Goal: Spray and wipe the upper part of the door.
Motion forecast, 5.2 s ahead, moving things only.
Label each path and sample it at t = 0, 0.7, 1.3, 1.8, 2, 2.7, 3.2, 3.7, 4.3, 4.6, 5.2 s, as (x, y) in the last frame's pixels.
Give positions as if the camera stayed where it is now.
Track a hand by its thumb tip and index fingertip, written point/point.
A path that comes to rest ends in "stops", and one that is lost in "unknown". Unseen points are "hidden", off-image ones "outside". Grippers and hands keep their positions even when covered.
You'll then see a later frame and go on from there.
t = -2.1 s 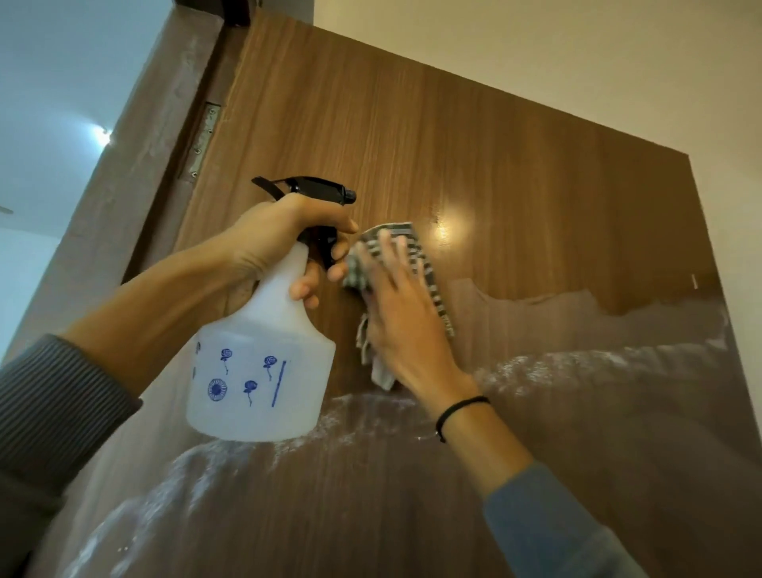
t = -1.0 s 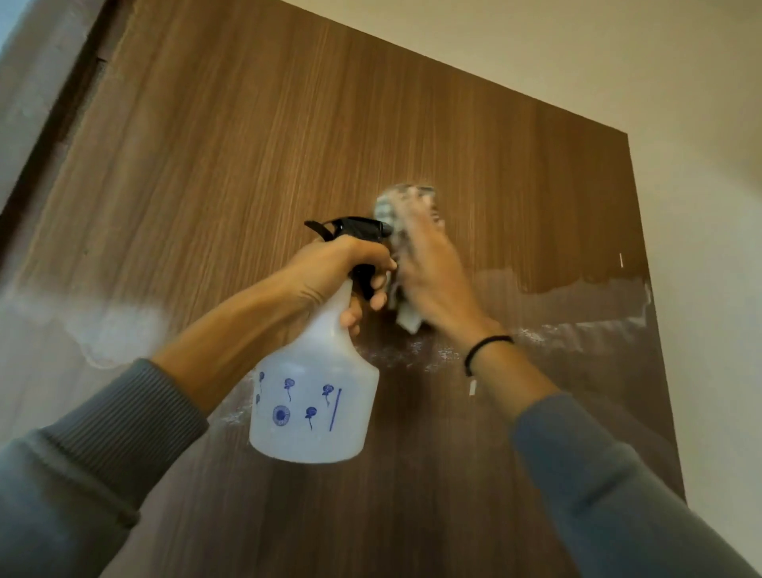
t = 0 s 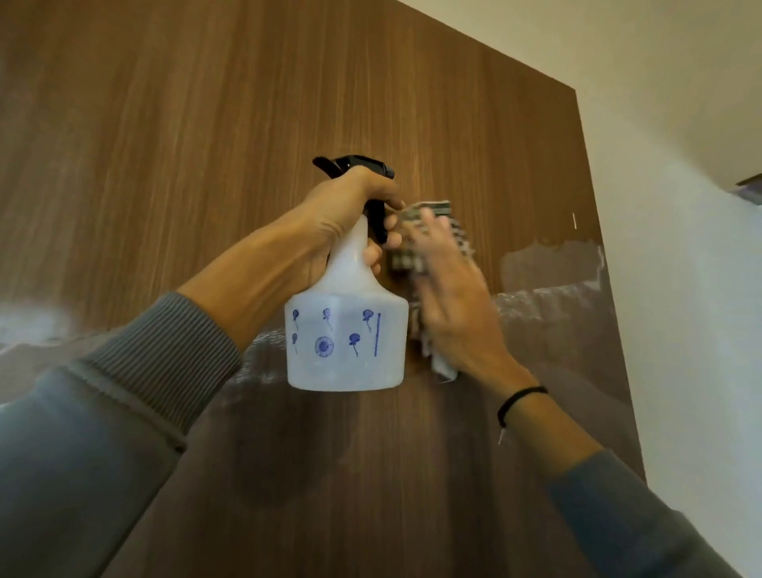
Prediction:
white spray bottle with black trigger: (348, 296) (340, 301) (336, 307) (357, 319) (413, 327) (497, 357) (499, 330) (493, 329) (491, 333) stops
checkered cloth: (435, 274) (440, 172) (444, 205) (479, 285) (502, 342) (606, 278) (567, 218) (588, 302) (557, 242) (555, 217) (551, 165)
left hand: (402, 206)/(393, 221) (391, 208)/(381, 227) (390, 217)/(381, 235) (421, 221)/(411, 241) (471, 233)/(467, 253) (543, 283)/(540, 294) (546, 254)/(539, 268) (537, 252)/(529, 266) (534, 254)/(528, 268) stops
right hand: (415, 268)/(415, 218) (424, 160)/(422, 117) (424, 192)/(425, 148) (450, 281)/(445, 231) (493, 351)/(465, 302) (612, 253)/(619, 214) (562, 199)/(562, 172) (597, 278)/(609, 260) (549, 222)/(555, 190) (544, 198)/(547, 172) (548, 145)/(552, 127)

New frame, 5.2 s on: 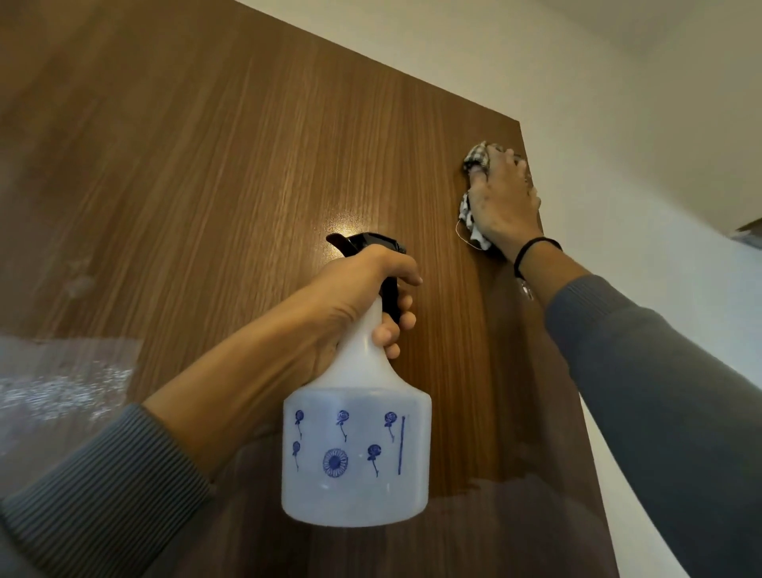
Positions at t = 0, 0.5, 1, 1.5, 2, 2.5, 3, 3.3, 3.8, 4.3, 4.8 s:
white spray bottle with black trigger: (358, 399) (361, 390) (364, 386) (361, 387) (363, 392) (364, 393) (244, 399) (166, 440) outside outside outside
checkered cloth: (488, 193) (510, 246) (539, 353) (543, 385) (511, 312) (473, 289) (407, 233) (377, 316) (308, 282) (138, 231) outside
left hand: (421, 285)/(406, 306) (422, 285)/(408, 301) (423, 283)/(410, 298) (422, 284)/(410, 298) (419, 279)/(408, 297) (421, 281)/(411, 303) (351, 243)/(337, 275) (293, 255)/(273, 293) (167, 261)/(123, 307) outside outside
right hand: (478, 169)/(486, 153) (517, 220)/(542, 224) (545, 317)/(569, 318) (547, 340)/(567, 337) (495, 277)/(503, 251) (454, 262)/(465, 225) (385, 209)/(387, 171) (360, 320)/(336, 256) (295, 279)/(277, 210) (127, 243)/(79, 170) outside

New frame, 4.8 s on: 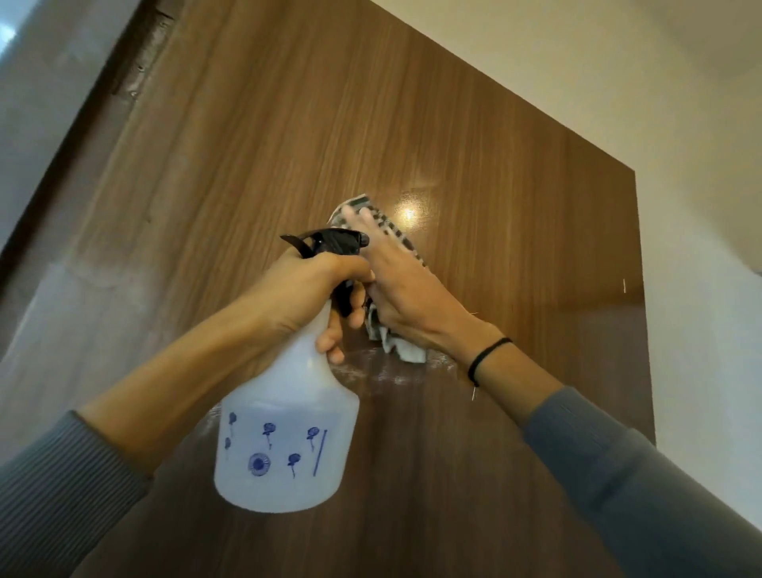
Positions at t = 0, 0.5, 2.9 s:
white spray bottle with black trigger: (295, 396) (160, 442) outside
checkered cloth: (381, 272) (312, 249) (262, 476)
left hand: (375, 274)/(361, 304) (278, 289)/(256, 325) (170, 357)/(125, 396)
right hand: (378, 273)/(349, 223) (311, 253)/(284, 193) (234, 502)/(207, 434)

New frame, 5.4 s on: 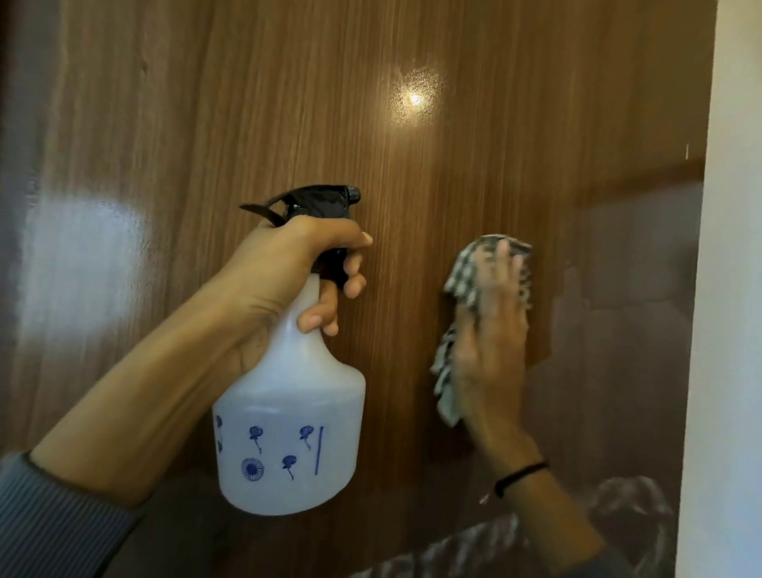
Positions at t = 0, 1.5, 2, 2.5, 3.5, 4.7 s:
white spray bottle with black trigger: (295, 375) (299, 381) (301, 380) (304, 376) (376, 407) (544, 351)
checkered cloth: (482, 316) (436, 185) (404, 143) (501, 97) (493, 362) (586, 265)
left hand: (372, 238)/(352, 273) (376, 239)/(357, 277) (372, 236)/(359, 272) (372, 238)/(358, 275) (447, 272)/(438, 308) (591, 253)/(590, 278)
right hand: (470, 303)/(493, 249) (417, 180)/(406, 115) (377, 146)/(351, 76) (491, 66)/(506, 17) (474, 360)/(465, 304) (560, 261)/(558, 213)

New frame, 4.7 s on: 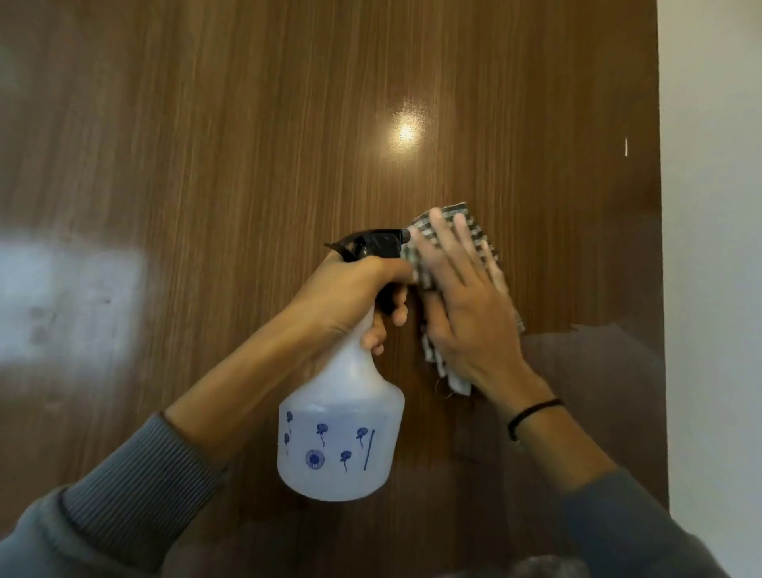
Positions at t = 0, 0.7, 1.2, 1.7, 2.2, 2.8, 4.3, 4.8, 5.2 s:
white spray bottle with black trigger: (346, 389) (368, 367) (368, 369) (371, 369) (365, 374) (366, 369) (442, 411) (547, 459) (518, 412)
checkered cloth: (460, 286) (472, 181) (431, 143) (530, 147) (511, 247) (499, 351) (588, 433) (735, 440) (593, 325)
left hand: (417, 273)/(404, 302) (414, 259)/(409, 280) (409, 256)/(405, 281) (406, 258)/(405, 281) (405, 261)/(406, 283) (411, 268)/(409, 286) (503, 316)/(499, 337) (610, 369)/(600, 380) (583, 322)/(578, 338)
right hand: (428, 284)/(419, 230) (452, 170)/(439, 117) (401, 135)/(385, 87) (510, 122)/(512, 80) (497, 237)/(491, 185) (486, 351)/(477, 296) (568, 427)/(576, 370) (735, 404)/(761, 357) (563, 307)/(578, 261)

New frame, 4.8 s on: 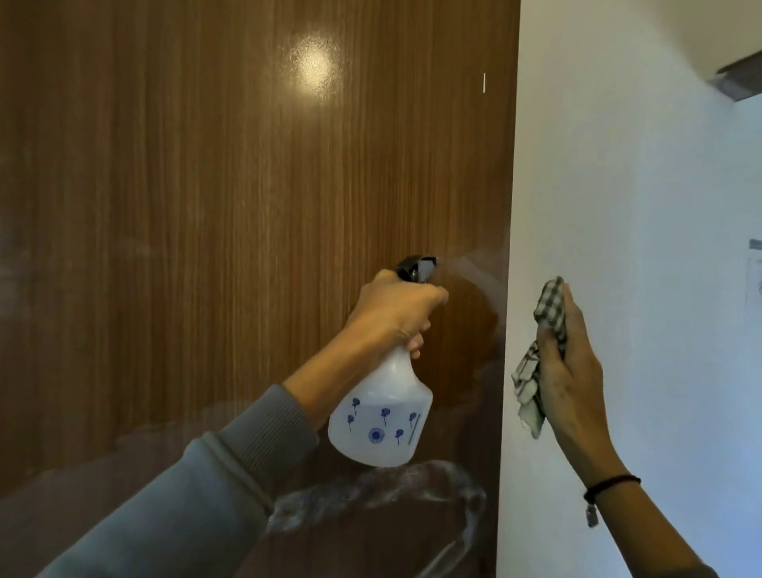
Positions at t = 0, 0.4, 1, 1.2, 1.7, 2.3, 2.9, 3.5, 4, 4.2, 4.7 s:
white spray bottle with black trigger: (386, 381) (354, 340) (347, 337) (350, 337) (348, 336) (342, 335) (342, 340) (339, 344) (344, 344) (342, 343) (264, 362)
checkered cloth: (541, 352) (440, 258) (488, 245) (485, 324) (448, 342) (487, 251) (464, 122) (482, 122) (476, 306) (449, 316) (380, 229)
left hand: (444, 296)/(436, 307) (416, 251)/(410, 266) (410, 245)/(398, 262) (412, 246)/(400, 264) (411, 248)/(398, 265) (399, 241)/(387, 259) (397, 236)/(387, 259) (396, 241)/(385, 264) (395, 242)/(385, 265) (396, 241)/(388, 265) (322, 234)/(323, 269)
right hand: (543, 322)/(566, 281) (415, 242)/(428, 196) (499, 214)/(512, 210) (498, 292)/(510, 285) (428, 317)/(469, 292) (477, 227)/(508, 203) (441, 99)/(467, 67) (471, 93)/(484, 79) (483, 278)/(509, 260) (433, 301)/(455, 261) (348, 233)/(347, 179)

